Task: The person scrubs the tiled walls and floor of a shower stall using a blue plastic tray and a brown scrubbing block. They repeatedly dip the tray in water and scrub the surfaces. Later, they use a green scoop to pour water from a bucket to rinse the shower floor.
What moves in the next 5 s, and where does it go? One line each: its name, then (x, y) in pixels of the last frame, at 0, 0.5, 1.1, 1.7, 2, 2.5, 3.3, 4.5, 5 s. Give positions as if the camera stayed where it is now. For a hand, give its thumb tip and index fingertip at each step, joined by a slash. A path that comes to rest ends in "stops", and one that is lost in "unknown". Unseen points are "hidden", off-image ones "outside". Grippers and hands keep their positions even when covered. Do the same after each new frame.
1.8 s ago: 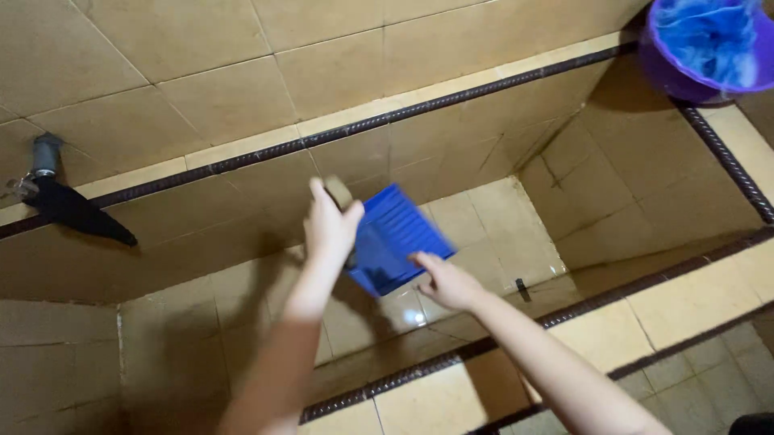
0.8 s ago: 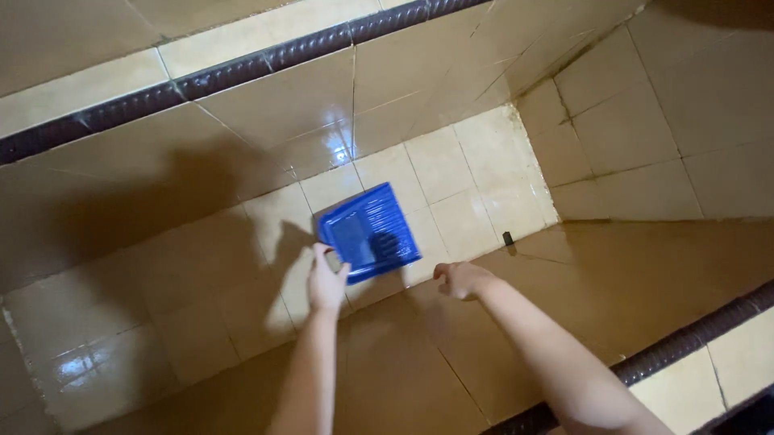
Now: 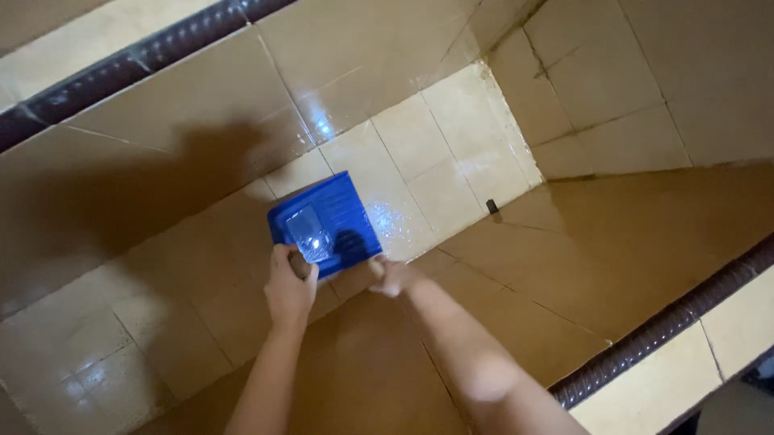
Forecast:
blue dustpan with wooden handle: (322, 227) (415, 185) (477, 170) (538, 168) (744, 195) outside outside (563, 391) (479, 354)
left hand: (315, 263)/(293, 250) (437, 212)/(418, 197) (404, 211)/(386, 193) outside/(495, 388) unknown
right hand: (369, 289)/(375, 258) (425, 270)/(428, 246) (435, 255)/(456, 209) (458, 274)/(474, 225) (673, 353)/(749, 307) outside outside outside outside

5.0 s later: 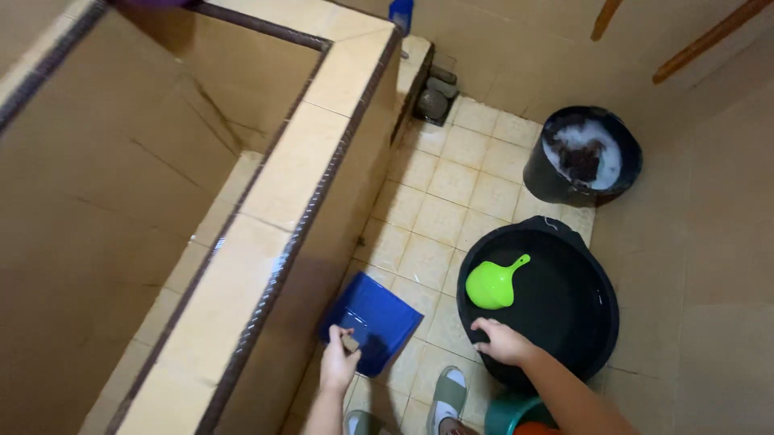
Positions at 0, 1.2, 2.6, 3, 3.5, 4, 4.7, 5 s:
green plastic water scoop: (492, 283) (468, 271) (507, 279) (561, 259) (493, 181) (258, 398) outside outside
left hand: (359, 351)/(347, 334) (456, 296)/(430, 283) (465, 235)/(455, 232) (471, 216)/(458, 209) (260, 322)/(244, 297) outside outside outside
right hand: (476, 347)/(472, 329) (488, 295)/(490, 285) (499, 305)/(500, 309) (558, 294)/(565, 302) (517, 237)/(536, 249) unknown

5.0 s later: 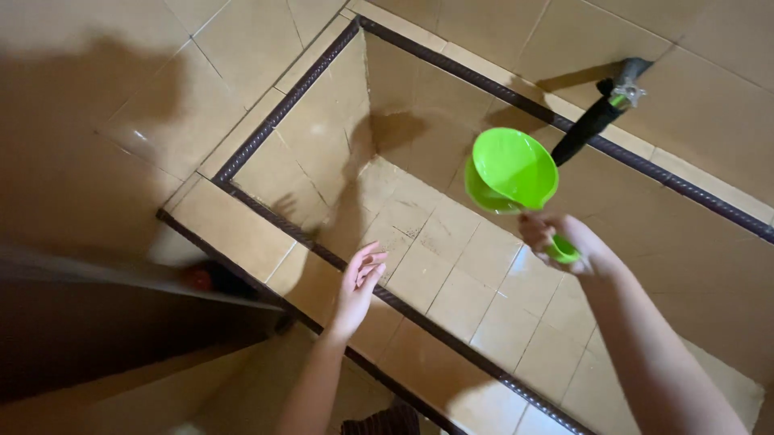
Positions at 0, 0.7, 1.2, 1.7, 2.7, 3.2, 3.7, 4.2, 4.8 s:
green plastic water scoop: (514, 175) (410, 162) (498, 234) (499, 245) (629, 284) (684, 364) outside outside outside
left hand: (381, 267)/(377, 247) (341, 235)/(335, 217) (332, 228)/(323, 214) (413, 246)/(421, 228) (542, 273)/(538, 259) (587, 304)/(595, 287) (604, 330)/(614, 313) (628, 354)/(635, 335) (608, 348)/(616, 331)
right hand: (531, 214)/(531, 217) (425, 206)/(430, 215) (516, 286)/(520, 295) (512, 302)/(513, 304) (619, 346)/(620, 345) (686, 389)/(680, 387) outside outside outside

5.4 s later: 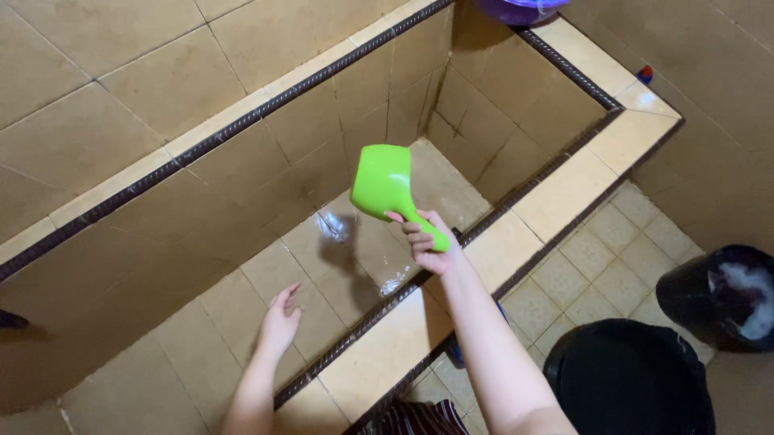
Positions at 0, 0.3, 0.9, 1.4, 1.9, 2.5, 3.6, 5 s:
green plastic water scoop: (386, 185) (514, 181) (701, 392) (654, 426) (638, 396) (736, 307) (62, 375) (208, 322)
left hand: (301, 308)/(298, 284) (361, 289)/(360, 266) (580, 329)/(593, 309) (592, 318)/(600, 300) (577, 329)/(582, 312) (582, 323)/(585, 300) outside (266, 363)/(269, 351)
right hand: (422, 211)/(392, 212) (508, 250)/(504, 236) (684, 424)/(679, 420) outside (619, 413)/(618, 414) (745, 377)/(728, 361) (141, 412)/(136, 387) (283, 355)/(271, 324)

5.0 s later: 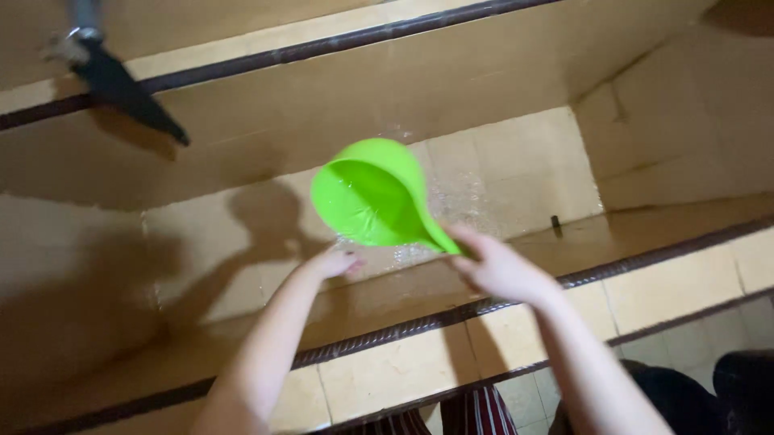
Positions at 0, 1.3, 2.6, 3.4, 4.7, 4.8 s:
blue dustpan with wooden handle: (571, 318) (571, 318) (564, 337) (588, 344) outside outside
green plastic water scoop: (374, 196) outside outside (653, 431) stops
left hand: (362, 252)/(367, 242) (557, 228)/(557, 220) (556, 357)/(566, 333) (615, 386)/(623, 370) outside outside
right hand: (447, 262)/(435, 227) (727, 352)/(765, 336) outside outside outside outside

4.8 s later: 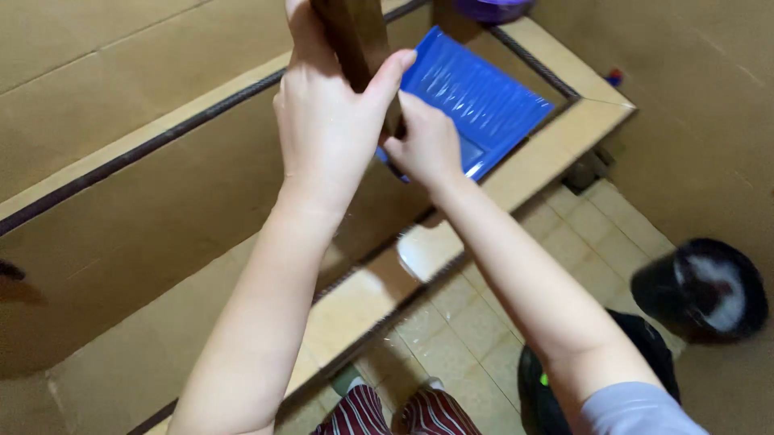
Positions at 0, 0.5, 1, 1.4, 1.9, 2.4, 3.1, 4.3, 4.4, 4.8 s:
blue dustpan with wooden handle: (466, 109) (250, 231) (278, 254) (299, 244) (371, 197) (389, 166) (402, 116) outside outside outside
left hand: (406, 60)/outside (250, 237)/(228, 221) (273, 266)/(262, 262) (291, 261)/(286, 255) (374, 208)/(368, 202) (361, 184)/(353, 179) (353, 63)/(334, 60) (639, 99)/(624, 112) (618, 105)/(608, 115) (594, 99)/(585, 113)
right hand: (379, 130)/(382, 104) (224, 246)/(227, 227) (260, 286)/(265, 282) (283, 273)/(285, 269) (369, 228)/(371, 225) (361, 203)/(362, 192) (379, 165)/(386, 148) (725, 177)/(717, 168) (734, 162)/(724, 154) (719, 160)/(714, 148)

